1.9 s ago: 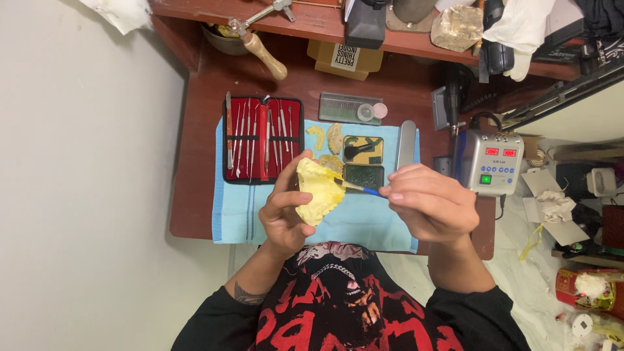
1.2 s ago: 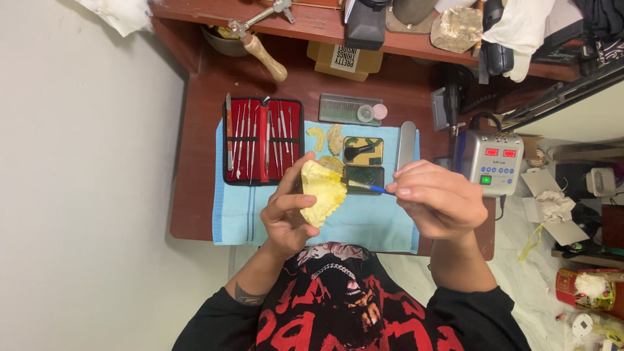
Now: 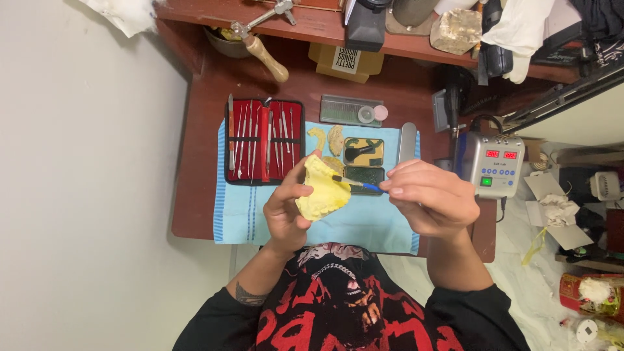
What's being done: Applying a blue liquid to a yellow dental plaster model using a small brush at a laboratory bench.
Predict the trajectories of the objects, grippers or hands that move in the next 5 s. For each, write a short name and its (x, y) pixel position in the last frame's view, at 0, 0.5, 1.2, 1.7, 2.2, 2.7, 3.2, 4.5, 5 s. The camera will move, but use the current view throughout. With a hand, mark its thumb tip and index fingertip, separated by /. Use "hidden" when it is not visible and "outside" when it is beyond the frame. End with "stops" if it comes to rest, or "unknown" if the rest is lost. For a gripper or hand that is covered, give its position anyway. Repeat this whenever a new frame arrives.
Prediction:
small blue-handled brush: (366, 185) (363, 185) (367, 188) (369, 191) (378, 192) (379, 192) (378, 194) (361, 189) (359, 192)
left hand: (305, 228)/(310, 190) (316, 231)/(313, 193) (301, 226)/(308, 192) (305, 229)/(308, 196) (305, 226)/(311, 193) (297, 223)/(309, 189) (295, 218)/(309, 185) (290, 169)/(325, 175) (294, 169)/(328, 180)
right hand: (387, 193)/(390, 196) (379, 194)/(380, 197) (386, 194)/(387, 198) (388, 201)/(385, 205) (397, 199)/(393, 203) (400, 199)/(396, 203) (401, 200)/(398, 204) (387, 199)/(390, 199) (386, 200)/(389, 200)

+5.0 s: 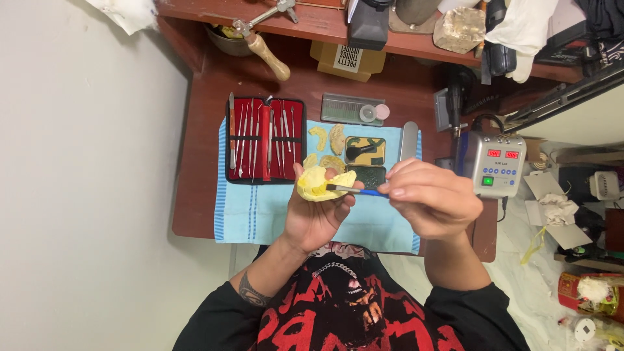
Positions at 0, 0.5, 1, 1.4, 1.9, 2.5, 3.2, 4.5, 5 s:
yellow dental plaster model: (324, 184) (323, 185) (318, 184) (319, 176) (312, 173) (312, 179) (316, 170) (321, 104) (332, 103)
small blue-handled brush: (360, 191) (364, 192) (436, 140) (392, 119) (342, 102) (332, 97) (359, 100) stops
left hand: (294, 167)/(329, 178) (295, 166)/(329, 178) (289, 171)/(317, 179) (322, 192)/(295, 157) (315, 173)/(304, 161) (315, 176)/(299, 182) (316, 165)/(304, 170) (310, 110)/(309, 109) (322, 107)/(319, 106)
right hand: (387, 199)/(390, 199) (389, 199)/(393, 200) (453, 157)/(455, 149) (395, 131)/(403, 128) (350, 113)/(350, 109) (336, 116)/(341, 114) (334, 174)/(335, 151) (377, 168)/(383, 157) (382, 178)/(382, 174)

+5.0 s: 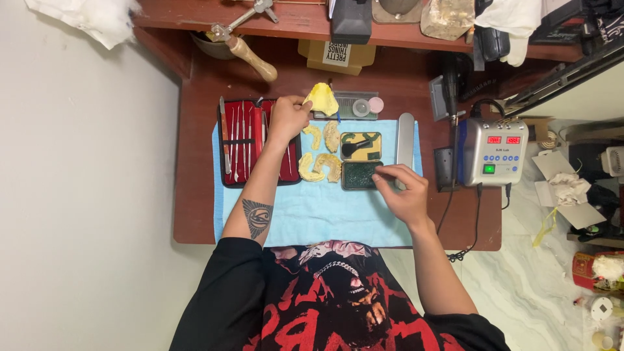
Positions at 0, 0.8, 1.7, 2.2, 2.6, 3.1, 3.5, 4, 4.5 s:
small blue-handled brush: (336, 105) (336, 105) (336, 105) (336, 105) (336, 105) (336, 105) (336, 105) (334, 105) (319, 139)
round pink jar lid: (375, 104) (375, 104) (374, 105) (363, 105) (358, 107) (381, 79) (381, 71) stops
small clear jar: (361, 107) (361, 107) (361, 107) (361, 107) (358, 110) (380, 83) (382, 75) stops
left hand: (312, 105)/(310, 104) (324, 169)/(313, 159) (332, 181)/(326, 169) (330, 180)/(324, 168) (329, 178)/(323, 168) (328, 177)/(322, 167) (328, 175)/(323, 165) (330, 174)/(324, 164) (317, 169)/(308, 160)
right hand: (375, 174)/(375, 171) (369, 174)/(367, 172) (375, 115)/(372, 104) (362, 116)/(365, 104) (357, 117)/(362, 109) (374, 90)/(387, 76) (378, 79)/(384, 74) (349, 88)/(353, 85) (351, 135)/(347, 129)

